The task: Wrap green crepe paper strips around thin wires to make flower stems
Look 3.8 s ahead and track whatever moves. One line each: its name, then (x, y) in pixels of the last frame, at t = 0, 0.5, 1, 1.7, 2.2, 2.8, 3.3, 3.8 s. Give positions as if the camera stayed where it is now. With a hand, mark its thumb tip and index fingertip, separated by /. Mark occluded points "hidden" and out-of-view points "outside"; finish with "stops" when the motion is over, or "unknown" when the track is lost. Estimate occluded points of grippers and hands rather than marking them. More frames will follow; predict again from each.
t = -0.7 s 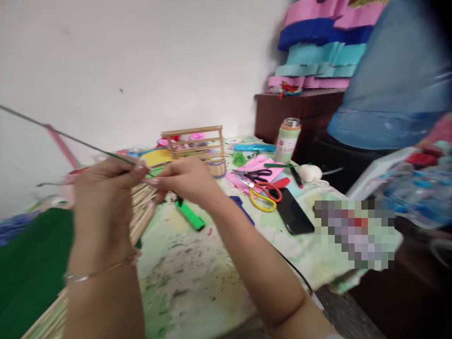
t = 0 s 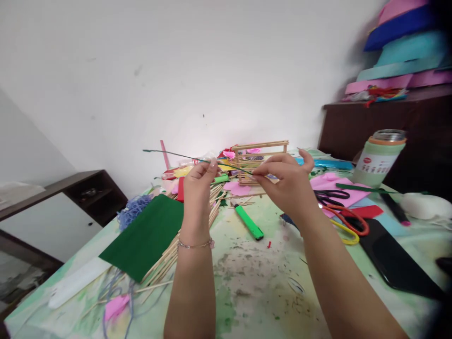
thin green paper-wrapped stem: (199, 159) (194, 160) (197, 157) (196, 155) (201, 164) (189, 165) (191, 164) (184, 164)
left hand: (219, 158)/(219, 169) (217, 166)/(217, 174) (227, 165)/(227, 177) (226, 159)/(229, 169) (236, 176)/(232, 182) (226, 163)/(225, 171) (224, 169)/(222, 175) (220, 166)/(220, 172)
right hand: (256, 172)/(253, 177) (247, 186)/(253, 193) (244, 179)/(245, 186) (244, 177)/(245, 182) (237, 189)/(243, 202) (244, 181)/(247, 186) (245, 185)/(243, 197) (242, 183)/(241, 193)

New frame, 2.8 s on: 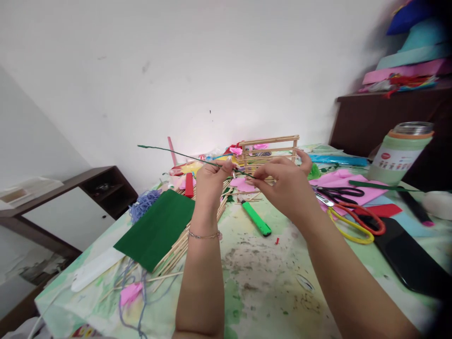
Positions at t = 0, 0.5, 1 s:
right hand: (253, 177)/(256, 182) (254, 180)/(251, 193) (251, 179)/(250, 188)

